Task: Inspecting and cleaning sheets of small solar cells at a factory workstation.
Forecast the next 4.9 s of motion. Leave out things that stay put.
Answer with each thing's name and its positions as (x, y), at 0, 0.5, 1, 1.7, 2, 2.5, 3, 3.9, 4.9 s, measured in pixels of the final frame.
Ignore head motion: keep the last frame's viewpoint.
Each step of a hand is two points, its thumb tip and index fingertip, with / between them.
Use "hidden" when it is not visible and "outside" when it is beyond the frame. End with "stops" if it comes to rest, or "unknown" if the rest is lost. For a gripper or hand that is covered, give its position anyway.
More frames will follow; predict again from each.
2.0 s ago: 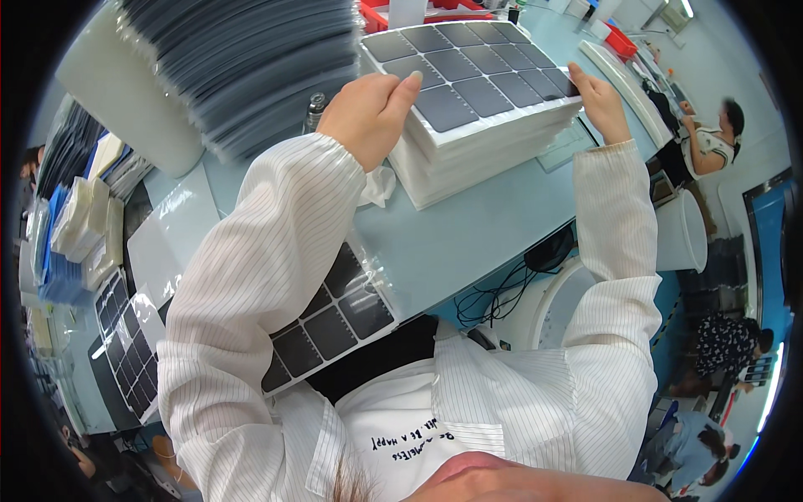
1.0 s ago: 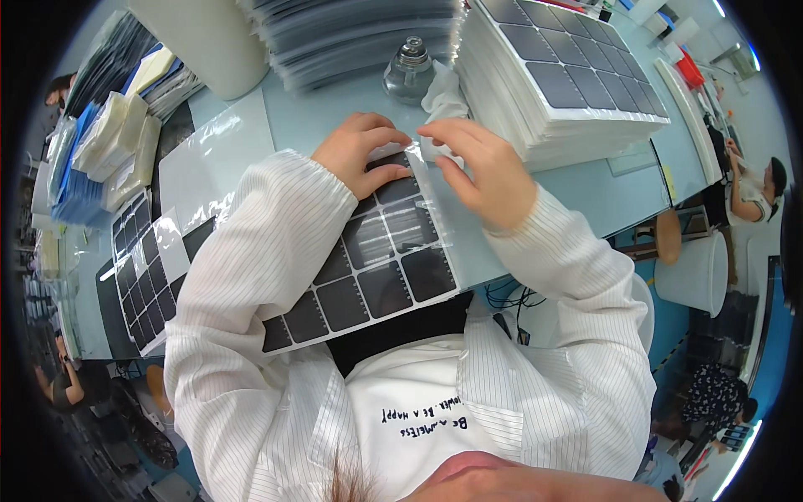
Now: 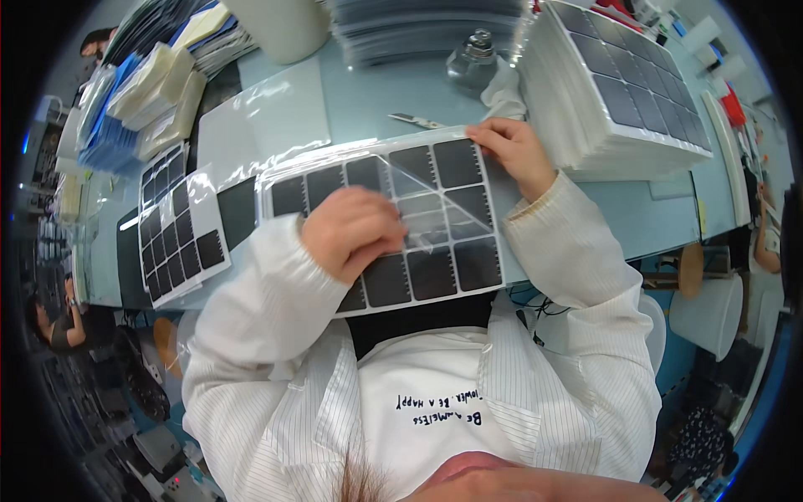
sheet of dark solar cells: (391, 226) (395, 223) (394, 216) (386, 233) (377, 242) (371, 254) (377, 278) (374, 252) (375, 228)
clear protective film: (408, 216) (242, 345) (249, 377) (181, 340) (181, 340) hidden hidden hidden hidden
left hand: (386, 239)/(394, 236) (168, 367)/(168, 361) (208, 401)/(215, 406) (241, 264)/(244, 265) (249, 256)/(251, 265) (252, 274)/(244, 285) (248, 290)/(242, 301) (237, 269)/(236, 282) (227, 251)/(231, 262)
right hand: (470, 130)/(470, 141) (481, 129)/(483, 143) (484, 128)/(482, 140) (486, 144)/(485, 150) (485, 175)/(481, 181) (474, 215)/(481, 223) (497, 229)/(507, 239) (506, 194)/(515, 210) (512, 165)/(512, 180)

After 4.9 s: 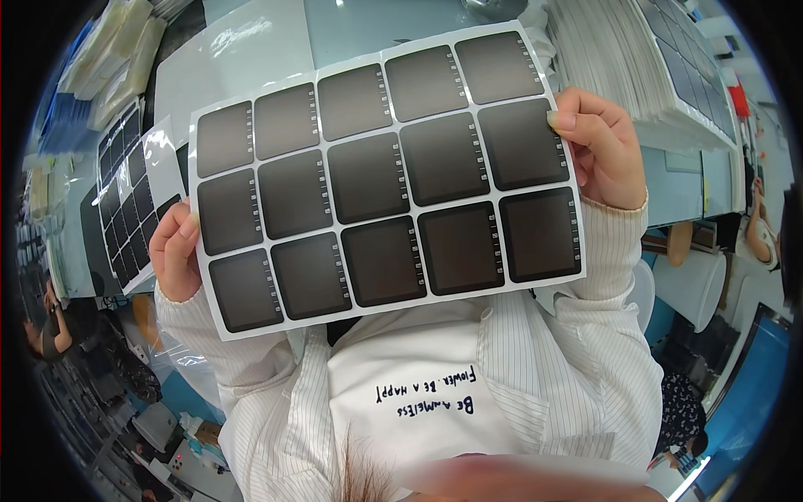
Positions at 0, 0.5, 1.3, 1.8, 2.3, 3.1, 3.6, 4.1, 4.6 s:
sheet of dark solar cells: (369, 177) (384, 172) (378, 134) (415, 85) (501, 36) (675, 44) (655, 40) (687, 51) (687, 51)
sheet of dark solar cells: (375, 260) (375, 260) (375, 260) (375, 260) (375, 260) (375, 260) (375, 260) (375, 260) (405, 189)
clear protective film: hidden hidden hidden hidden hidden (428, 174) (428, 174) (428, 174) (408, 178)
left hand: (187, 225)/(194, 237) (192, 221)/(200, 236) (171, 239)/(175, 242) (148, 214)/(147, 229) (127, 145)/(119, 166) outside (539, 34)/(511, 34) (483, 109)/(484, 71) (475, 76)/(480, 69)
right hand: (561, 116)/(558, 133) (567, 108)/(566, 130) (599, 125)/(603, 140) (664, 111)/(654, 126) (732, 131)/(720, 143) unknown

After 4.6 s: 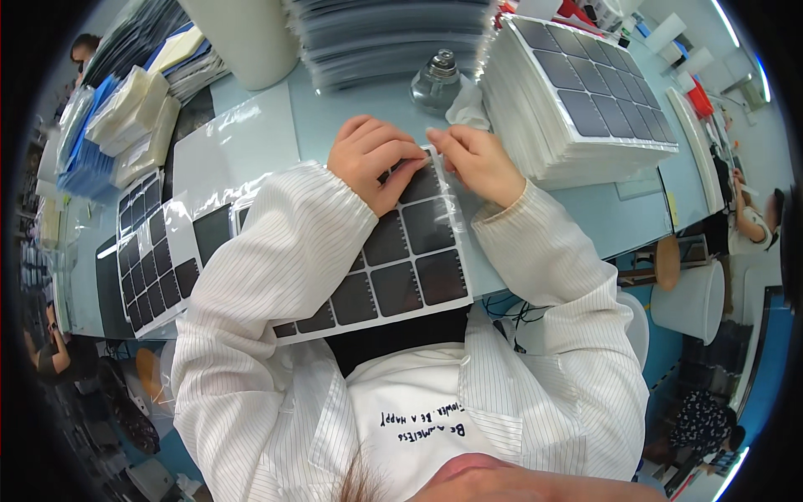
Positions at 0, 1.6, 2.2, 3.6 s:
sheet of dark solar cells: (364, 254) (346, 245) (338, 246) (334, 274)
clear protective film: (369, 246) (228, 387) (227, 393) hidden
left hand: (414, 162)/(415, 157) (259, 376)/(247, 376) (190, 390)/(186, 392) (222, 307)/(217, 317)
right hand: (437, 135)/(442, 151) (443, 139)/(443, 153) (450, 151)/(450, 170) (438, 228)/(452, 241)

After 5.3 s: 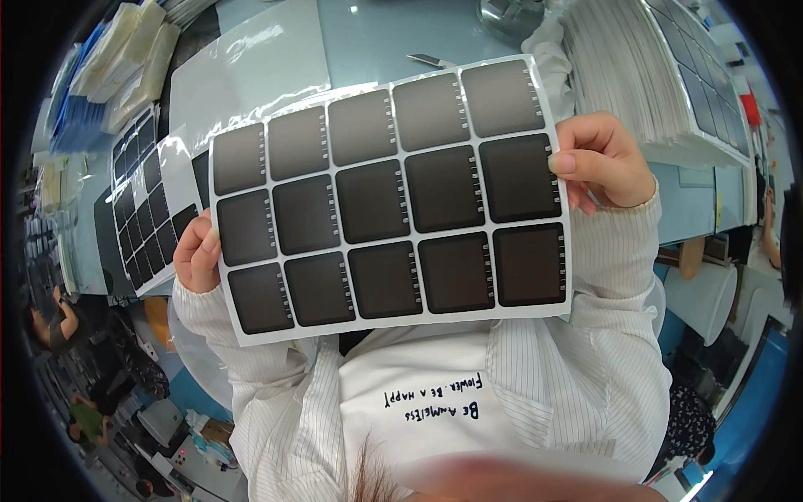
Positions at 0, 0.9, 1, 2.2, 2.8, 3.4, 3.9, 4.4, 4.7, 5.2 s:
sheet of dark solar cells: (373, 201) (389, 184) (392, 181) (371, 175) (379, 134) (441, 87) (640, 74) (751, 98) (741, 93) (709, 67)
left hand: (212, 235)/(214, 250) (218, 220)/(225, 234) (221, 217)/(225, 234) (206, 229)/(211, 243) (195, 239)/(192, 246) (169, 211)/(163, 222) (286, 28)/(267, 59) outside/(627, 2) (656, 18)/(630, 21) (502, 115)/(503, 82)
right hand: (554, 159)/(568, 183) (566, 130)/(580, 158) (566, 127)/(578, 153) (556, 133)/(565, 154) (608, 130)/(599, 141) (689, 143)/(678, 145) (755, 170)/(746, 166) unknown

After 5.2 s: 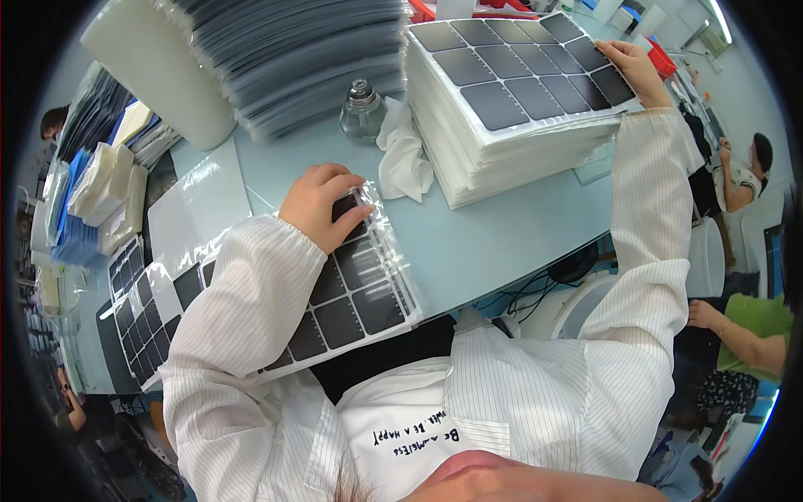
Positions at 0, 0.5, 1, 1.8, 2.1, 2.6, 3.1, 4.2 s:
sheet of dark solar cells: (326, 289) (326, 289) (326, 289) (326, 289) (326, 289) (326, 289) (326, 292) (297, 281)
clear protective film: (334, 282) (334, 282) (334, 282) (334, 276) (331, 276) (339, 273) (345, 280) (307, 289)
left hand: (364, 208)/(359, 182) (365, 213)/(362, 183) (364, 210)/(362, 183) (353, 204)/(346, 195) (352, 203)/(345, 195) (351, 205)/(340, 196) (344, 204)/(346, 194) (290, 330)/(289, 327)
right hand: (598, 44)/(591, 48) (606, 44)/(605, 54) (480, 211)/(470, 190) (376, 179)/(368, 170) (372, 195)/(357, 177) (369, 191)/(357, 175) (351, 181)/(353, 177) (356, 184)/(360, 192)

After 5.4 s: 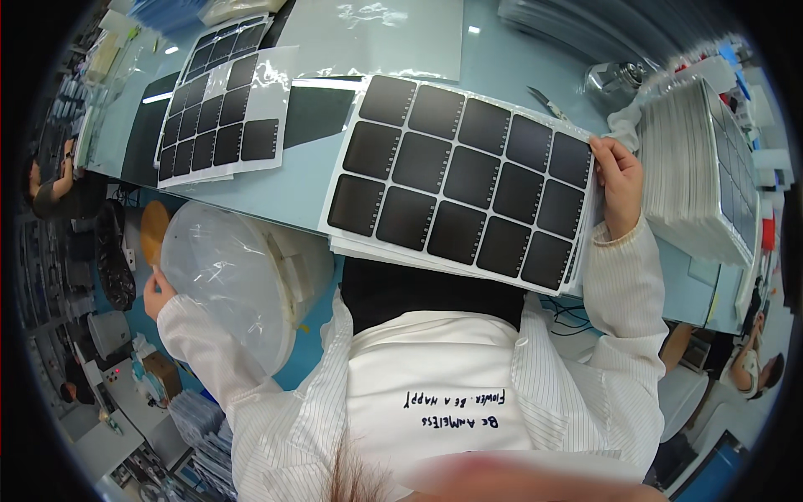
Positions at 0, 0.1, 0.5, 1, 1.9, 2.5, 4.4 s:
sheet of dark solar cells: (470, 177) (470, 179) (466, 179) (457, 190) (447, 209) (455, 206) (449, 203)
clear protective film: (226, 270) (225, 271) (192, 250) hidden hidden hidden hidden
white wiping cloth: (624, 124) (624, 124) (624, 124) (624, 124) (624, 124) (628, 139) (641, 153)
left hand: (155, 266)/(158, 276) (161, 242)/(161, 246) (314, 156)/(314, 166) (321, 168)/(309, 182) (332, 175)/(314, 188) stops
right hand: (596, 142)/(590, 150) (597, 143)/(591, 148) (587, 153)/(585, 151) (589, 203)/(584, 204) (633, 178)/(635, 172) (614, 117)/(622, 122) (674, 145)/(661, 146)

